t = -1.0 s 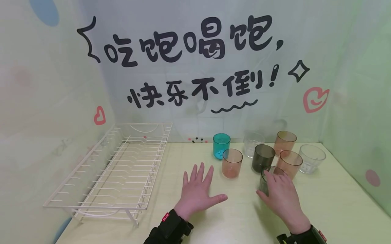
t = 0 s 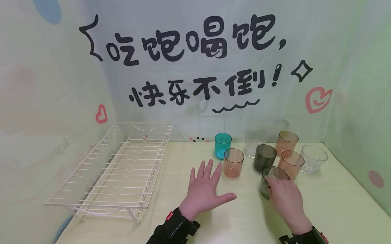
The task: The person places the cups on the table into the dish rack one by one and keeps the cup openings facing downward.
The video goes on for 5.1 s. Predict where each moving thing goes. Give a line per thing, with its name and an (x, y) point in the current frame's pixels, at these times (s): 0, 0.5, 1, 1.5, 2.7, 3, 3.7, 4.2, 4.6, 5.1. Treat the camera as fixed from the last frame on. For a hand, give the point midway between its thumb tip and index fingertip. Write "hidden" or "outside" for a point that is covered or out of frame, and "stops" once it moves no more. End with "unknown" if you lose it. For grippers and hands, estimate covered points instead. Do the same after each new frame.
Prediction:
smoky gray transparent cup: (274, 182) (269, 177) (257, 170) (250, 160) (242, 147) (241, 148) (238, 150) (237, 150) (235, 149) (229, 146)
right hand: (263, 183) (262, 180) (254, 174) (250, 167) (248, 152) (246, 152) (243, 154) (242, 154) (241, 153) (245, 153)

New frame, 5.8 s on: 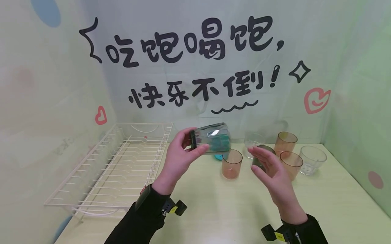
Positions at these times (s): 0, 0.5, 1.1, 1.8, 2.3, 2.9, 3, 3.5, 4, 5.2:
smoky gray transparent cup: (211, 139) (203, 139) (193, 136) (174, 131) (163, 129) (150, 132) (148, 132) (142, 132) (135, 135) (125, 135)
left hand: (199, 137) (193, 136) (184, 133) (166, 126) (156, 125) (144, 127) (142, 127) (137, 128) (132, 129) (121, 131)
right hand: (249, 157) (250, 161) (252, 166) (254, 173) (255, 175) (259, 177) (259, 177) (260, 177) (261, 177) (268, 172)

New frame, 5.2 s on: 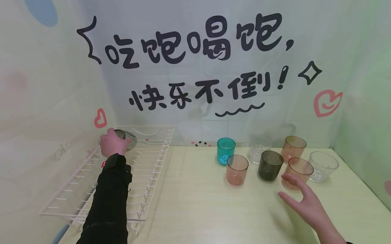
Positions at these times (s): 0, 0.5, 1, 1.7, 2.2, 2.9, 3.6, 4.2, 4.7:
left hand: (121, 134) (123, 134) (125, 135) (124, 136) (123, 136) (127, 137) (128, 138) (133, 135) (139, 134)
right hand: (276, 181) (276, 179) (279, 179) (280, 180) (281, 179) (282, 176) (283, 176) (287, 174) (288, 171)

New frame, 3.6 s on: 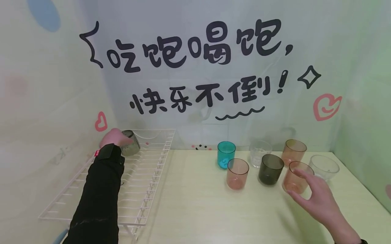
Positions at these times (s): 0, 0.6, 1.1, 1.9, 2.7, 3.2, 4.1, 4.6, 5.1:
tall pink transparent cup: (298, 178) (298, 178) (298, 178) (298, 178) (298, 178) (298, 178) (297, 181) (294, 177) (287, 168)
left hand: (129, 141) (134, 138) (140, 137) (151, 142) (167, 150) (178, 155) (194, 158) unknown

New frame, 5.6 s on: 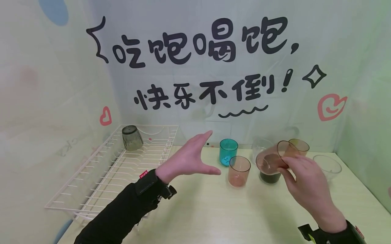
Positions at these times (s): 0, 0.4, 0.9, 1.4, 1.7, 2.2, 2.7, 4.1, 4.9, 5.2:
tall pink transparent cup: (276, 158) (265, 152) (260, 150) (251, 148) (246, 148) (242, 150) (239, 151) (237, 151) (235, 150) (231, 148)
left hand: (213, 149) (218, 148) (222, 150) (224, 148) (225, 147) (228, 149) (227, 150) (227, 149) (224, 147) (221, 146)
right hand: (273, 165) (264, 161) (259, 158) (254, 156) (252, 156) stops

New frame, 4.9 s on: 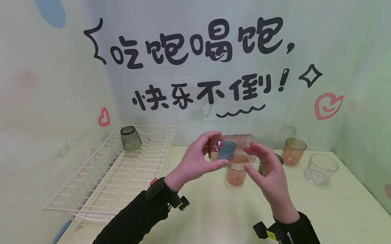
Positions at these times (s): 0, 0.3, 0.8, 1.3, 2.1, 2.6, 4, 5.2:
tall pink transparent cup: (231, 149) (227, 147) (219, 142) (207, 135) (186, 126) (175, 123) (157, 124) (152, 132)
left hand: (221, 147) (217, 145) (209, 140) (196, 134) (179, 126) (168, 122) (151, 121) (149, 128)
right hand: (245, 154) (245, 155) (246, 158) (246, 162) (252, 168) (256, 172) (267, 178) (270, 179)

